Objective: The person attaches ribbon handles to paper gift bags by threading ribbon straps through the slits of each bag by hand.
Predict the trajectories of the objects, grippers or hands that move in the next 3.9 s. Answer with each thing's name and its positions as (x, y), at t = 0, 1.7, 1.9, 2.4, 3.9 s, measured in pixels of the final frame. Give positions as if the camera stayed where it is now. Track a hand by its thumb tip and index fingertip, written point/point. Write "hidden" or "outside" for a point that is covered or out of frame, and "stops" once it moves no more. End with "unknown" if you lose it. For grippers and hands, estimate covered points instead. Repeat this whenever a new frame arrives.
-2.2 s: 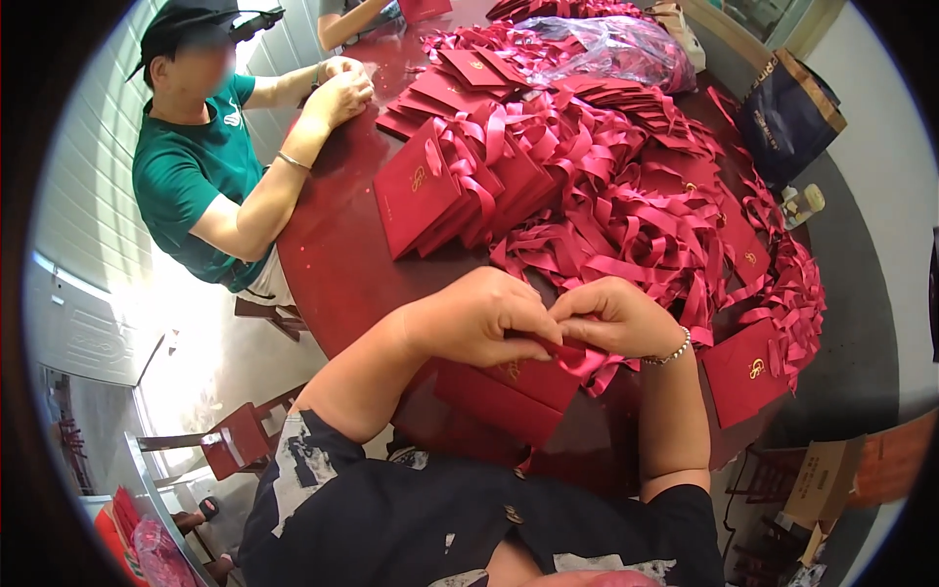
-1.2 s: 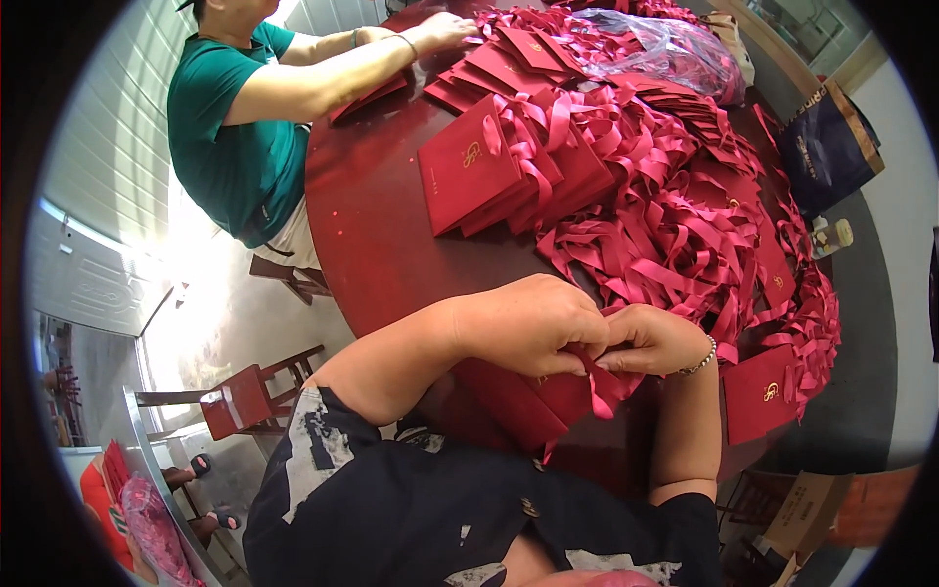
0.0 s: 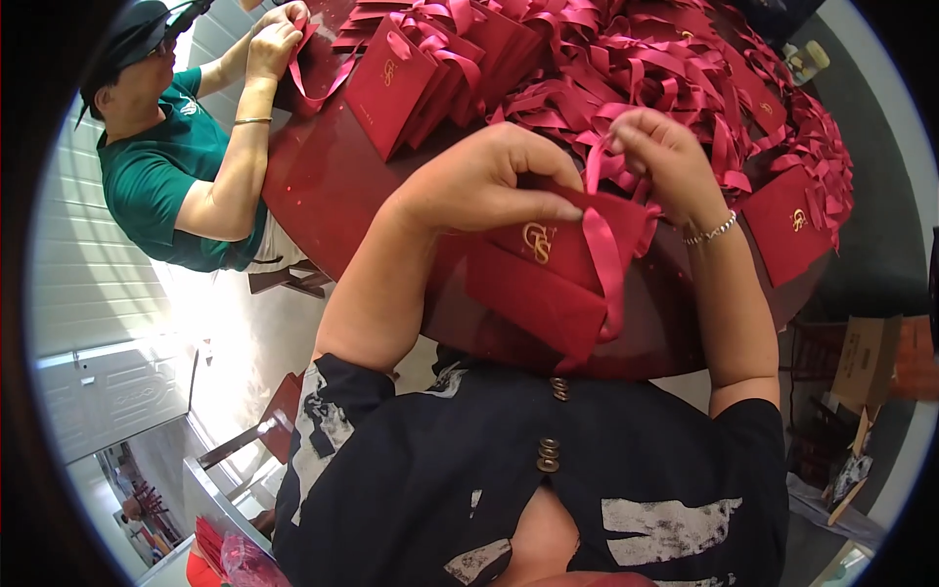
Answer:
red paper gift bag with gold logo: (555, 267) (598, 254) (594, 256) (579, 259) (585, 268)
pink satin ribbon strap: (603, 242) (636, 209) (623, 217) (581, 211) (575, 200)
left hand: (568, 224)/(570, 206) (539, 237)/(535, 206) (543, 233)/(535, 207) (547, 207)/(542, 200) (554, 225)/(553, 211)
right hand: (616, 129)/(608, 137) (668, 215)/(651, 193) (632, 215)/(603, 194) (586, 217)/(574, 209) (584, 214)/(577, 201)

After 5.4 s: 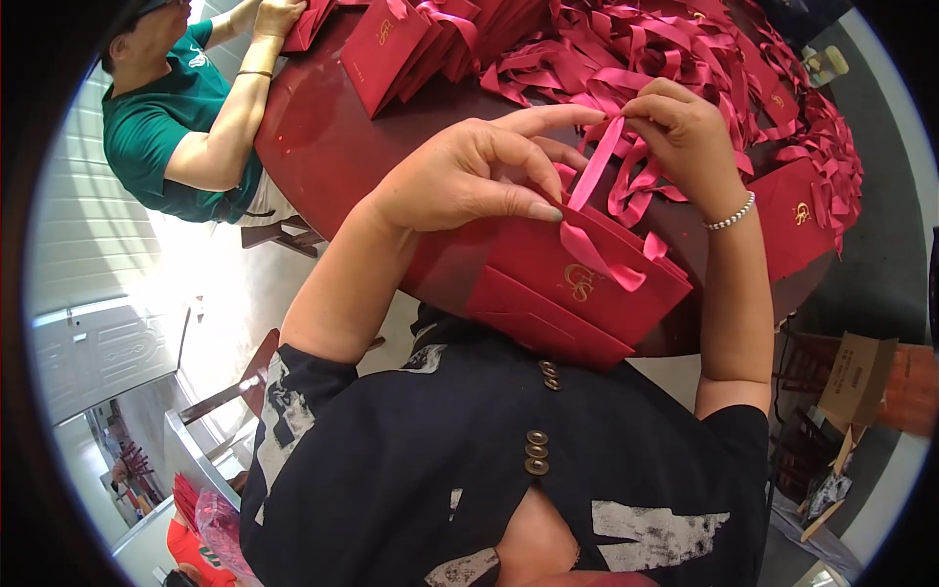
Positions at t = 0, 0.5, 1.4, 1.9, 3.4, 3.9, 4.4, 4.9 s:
red paper gift bag with gold logo: (580, 282) (564, 252) (563, 173) (545, 208) (519, 199) (524, 196) (531, 213) (530, 210)
pink satin ribbon strap: (590, 235) (580, 207) (567, 113) (487, 99) hidden hidden hidden hidden
pink satin ribbon strap: hidden hidden hidden hidden (649, 210) (601, 169) (583, 132) (597, 139)
left hand: (549, 221)/(555, 212) (530, 173)/(529, 166) (562, 132)/(560, 106) (525, 95)/(536, 141) (535, 130)/(511, 128) (533, 127)/(521, 125) (549, 146)/(544, 143) (542, 141)/(542, 141)
right hand: (632, 120)/(631, 112) (626, 163)/(625, 188) (585, 189)/(572, 128) (591, 149)/(586, 124) (652, 175)/(659, 148) (610, 179)/(616, 173) (591, 141)/(576, 122) (603, 150)/(592, 139)

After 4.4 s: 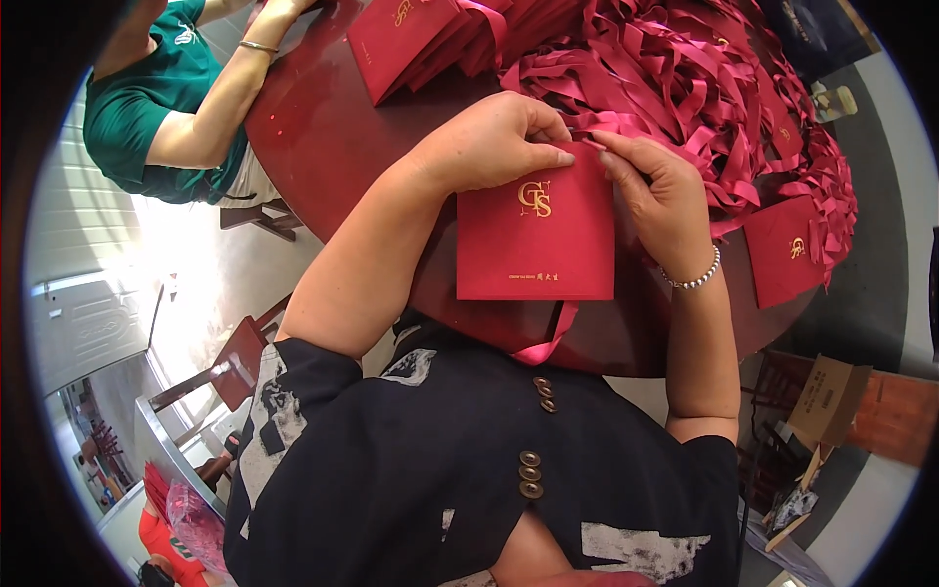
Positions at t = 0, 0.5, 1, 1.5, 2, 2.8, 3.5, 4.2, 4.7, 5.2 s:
red paper gift bag with gold logo: (536, 225) (536, 222) (535, 226) (538, 228) (537, 229) (537, 229) (538, 229) (540, 228) (536, 236) (554, 230)
pink satin ribbon strap: (600, 148) (613, 157) (596, 165) (604, 164) (598, 166) (594, 162) (595, 166) (587, 170) (581, 171) (626, 166)
left hand: (564, 158)/(557, 153) (557, 152)/(555, 151) (554, 147)/(557, 151) (555, 148)/(556, 154) (558, 150)/(557, 155) (562, 161)/(558, 157) (560, 155)/(558, 154) (561, 153)/(562, 151) (567, 159)/(567, 158) (575, 155)/(576, 156)
right hand: (609, 159)/(595, 137) (619, 169)/(609, 157) (607, 171)/(607, 163) (616, 171)/(618, 163) (610, 171)/(612, 162) (606, 168)/(609, 161) (606, 172)/(610, 165) (602, 174)/(603, 168) (597, 181)/(591, 168) (636, 170)/(639, 164)

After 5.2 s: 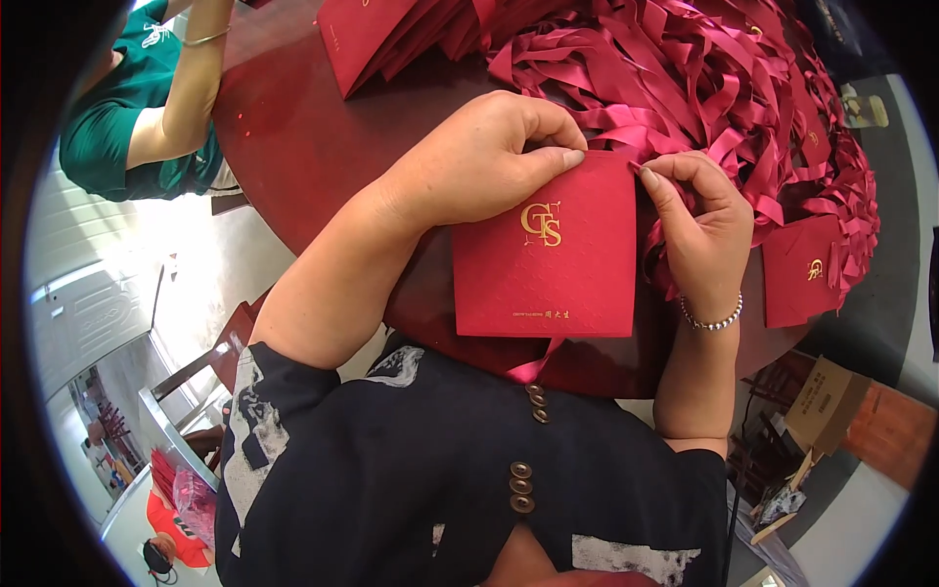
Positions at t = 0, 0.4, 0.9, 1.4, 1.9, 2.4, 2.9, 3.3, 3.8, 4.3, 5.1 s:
red paper gift bag with gold logo: (546, 247) (543, 252) (535, 255) (530, 255) (538, 259) (550, 257) (559, 255) (562, 255) (558, 263) (554, 274) (560, 258)
pink satin ribbon strap: (637, 169) (615, 180) (604, 186) (598, 188) (621, 175) (619, 181) (629, 189) (629, 190) (608, 200) (604, 200) (607, 185)
left hand: (575, 158)/(578, 157) (577, 170)/(579, 166) (576, 175)/(575, 168) (572, 179)/(572, 171) (576, 176)/(575, 173) (582, 166)/(584, 173) (583, 180)/(591, 184) (580, 180)/(590, 185) (584, 193)/(583, 189) (584, 201)/(588, 188) (587, 170)/(584, 170)
right hand: (648, 177)/(653, 170) (632, 190)/(635, 184) (620, 193)/(622, 187) (615, 198)/(616, 191) (633, 184)/(635, 179) (636, 189)/(639, 182) (639, 202)/(642, 188) (640, 204)/(646, 191) (626, 213)/(627, 200) (619, 212)/(617, 199) (622, 194)/(623, 188)

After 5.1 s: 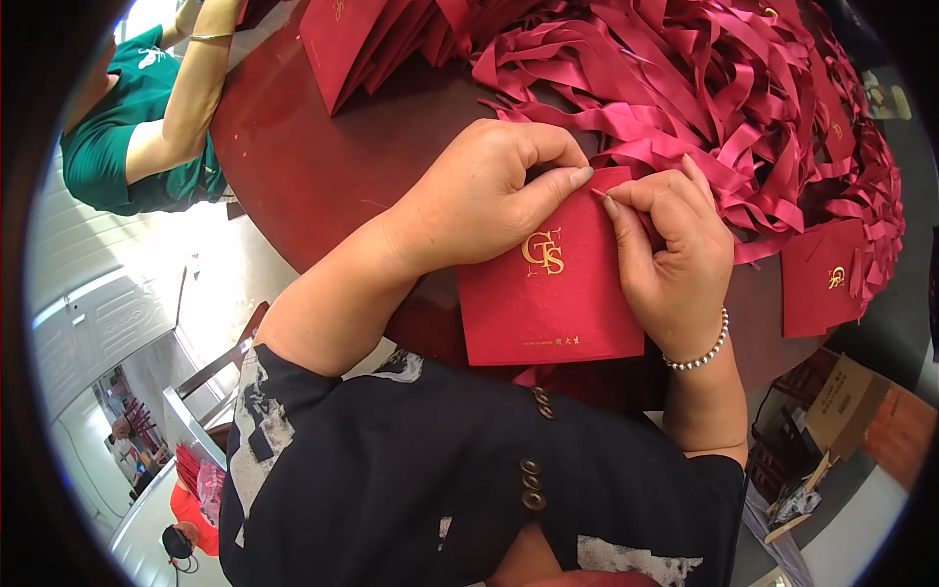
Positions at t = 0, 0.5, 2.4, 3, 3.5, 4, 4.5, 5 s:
red paper gift bag with gold logo: (549, 274) (546, 271) (536, 261) (536, 285) (519, 291) (501, 302) (509, 321) (529, 366)
pink satin ribbon strap: (600, 194) (595, 181) (613, 188) (575, 201) (560, 196) (570, 223) (616, 315) (622, 292)
left hand: (577, 178)/(576, 177) (576, 178)/(573, 175) (544, 149)/(541, 167) (568, 183)/(554, 183) (548, 192)/(549, 181) (557, 241)/(572, 221) (571, 293)/(580, 271) (585, 326)/(593, 305)
right hand: (618, 202)/(618, 197) (621, 186)/(624, 180) (626, 195)/(632, 183) (593, 209)/(599, 212) (581, 211)/(576, 200) (600, 241)/(608, 225) (615, 258)/(604, 238) (644, 196)/(634, 205)

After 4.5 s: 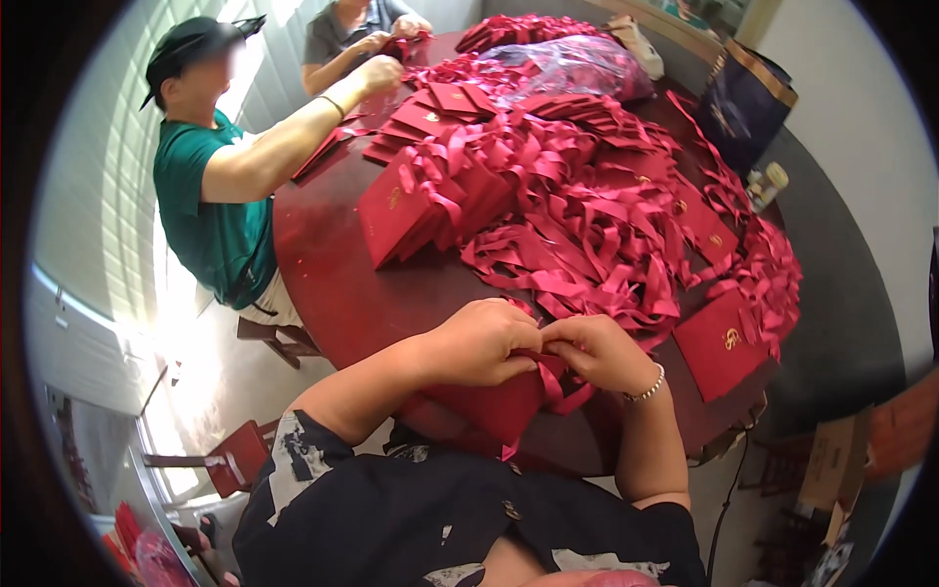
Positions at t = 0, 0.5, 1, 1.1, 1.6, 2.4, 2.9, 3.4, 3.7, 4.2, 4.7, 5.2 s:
red paper gift bag with gold logo: (491, 396) (506, 408) (504, 349) (507, 348) (506, 349) (508, 353) (498, 361) (502, 365) (493, 374) (507, 369) (531, 381) (523, 404)
pink satin ribbon strap: (558, 389) (561, 379) (561, 320) (569, 366) (567, 341) (510, 322) (493, 317) (487, 320) (483, 320) (499, 329) (550, 371) (546, 377)
left hand: (527, 372)/(531, 357) (536, 381)/(538, 366) (500, 288)/(507, 276) (488, 278)/(492, 269) (465, 325)/(477, 298) (476, 323)/(479, 311) (475, 326)/(477, 314) (476, 330)/(471, 322) (475, 322)/(471, 319) (485, 332)/(485, 320) (502, 349)/(510, 340) (501, 373)/(517, 354)
right hand: (551, 353)/(543, 344) (564, 318)/(560, 327) (575, 336)/(586, 338) (573, 356)/(585, 349) (586, 391)/(571, 384) (522, 323)/(518, 317) (504, 319)/(501, 315) (498, 322)/(497, 318) (492, 327)/(487, 326) (512, 323)/(510, 317) (538, 338)/(524, 332) (552, 309)/(553, 309)

